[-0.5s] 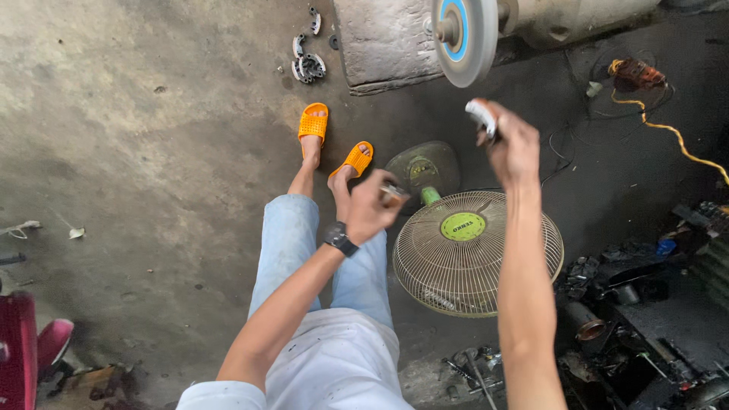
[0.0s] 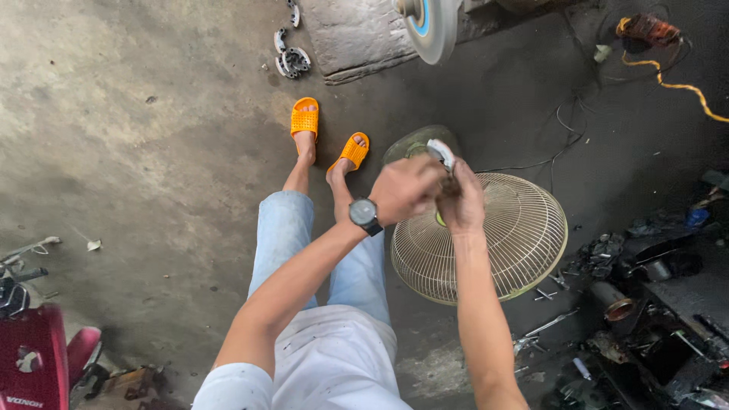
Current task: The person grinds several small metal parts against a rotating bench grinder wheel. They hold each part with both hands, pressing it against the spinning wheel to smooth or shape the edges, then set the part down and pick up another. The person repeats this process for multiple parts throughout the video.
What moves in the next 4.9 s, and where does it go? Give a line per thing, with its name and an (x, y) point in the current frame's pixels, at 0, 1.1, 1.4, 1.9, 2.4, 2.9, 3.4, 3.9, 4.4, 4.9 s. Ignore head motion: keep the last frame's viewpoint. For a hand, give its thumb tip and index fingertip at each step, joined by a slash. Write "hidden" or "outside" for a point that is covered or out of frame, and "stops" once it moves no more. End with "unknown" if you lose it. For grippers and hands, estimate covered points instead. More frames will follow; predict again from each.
curved metal clutch shoe: (442, 156) (459, 65) (459, 65) (462, 66) (461, 59) (463, 60) (465, 73) (461, 64) (463, 78) (463, 48)
curved metal clutch shoe: hidden (340, 176) (334, 172) (332, 171) (318, 171) (319, 171) (326, 173) (324, 171) (318, 173) (312, 174)
left hand: (439, 184)/(448, 171) (356, 176)/(354, 173) (349, 171)/(348, 169) (349, 170)/(346, 169) (335, 169)/(331, 165) (337, 168)/(334, 168) (344, 171)/(341, 166) (339, 170)/(334, 165) (336, 171)/(333, 166) (327, 172)/(326, 165)
right hand: (457, 165)/(445, 155) (458, 52)/(452, 45) (455, 48)/(447, 49) (460, 51)/(457, 44) (454, 41)/(449, 52) (461, 42)/(452, 44) (472, 63)/(467, 53) (459, 51)/(453, 44) (475, 70)/(465, 59) (459, 39)/(453, 50)

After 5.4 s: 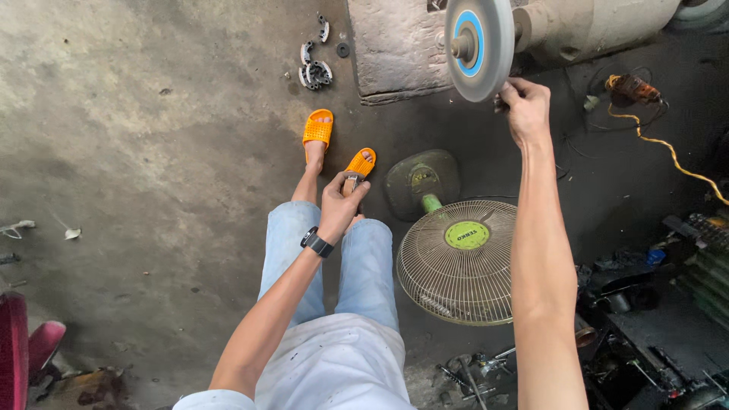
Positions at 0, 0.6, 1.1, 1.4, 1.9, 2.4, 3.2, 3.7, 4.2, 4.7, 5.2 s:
curved metal clutch shoe: (501, 99) (497, 167) (497, 97) (504, 110) (457, 196) (373, 210) (284, 186) (287, 149) (241, 209) (285, 283) (280, 360)
curved metal clutch shoe: (351, 184) (406, 203) (402, 204) (385, 204) (441, 183) (376, 199) (289, 178) (295, 142) (249, 201) (290, 275) (284, 352)
green electric fan: (472, 244) (472, 244) (472, 244) (472, 244) (472, 244) (472, 244) (472, 244) (472, 244) (462, 250) (484, 259) (519, 274)
left hand: (367, 184)/(363, 182) (425, 195)/(425, 188) (419, 198)/(422, 194) (401, 197)/(401, 196) (454, 181)/(451, 169) (384, 206)/(383, 195) (301, 193)/(294, 175) (307, 170)/(297, 146) (268, 204)/(248, 217) (307, 277)/(301, 264) (294, 349)/(284, 354)
right hand: (499, 81)/(492, 86) (515, 170)/(501, 158) (501, 83)/(489, 80) (506, 99)/(500, 109) (470, 205)/(474, 187) (507, 85)/(518, 83) (428, 307)/(428, 302) (375, 338)/(374, 334) (502, 307)/(493, 305) (540, 318)/(531, 337) (577, 329)/(568, 349)

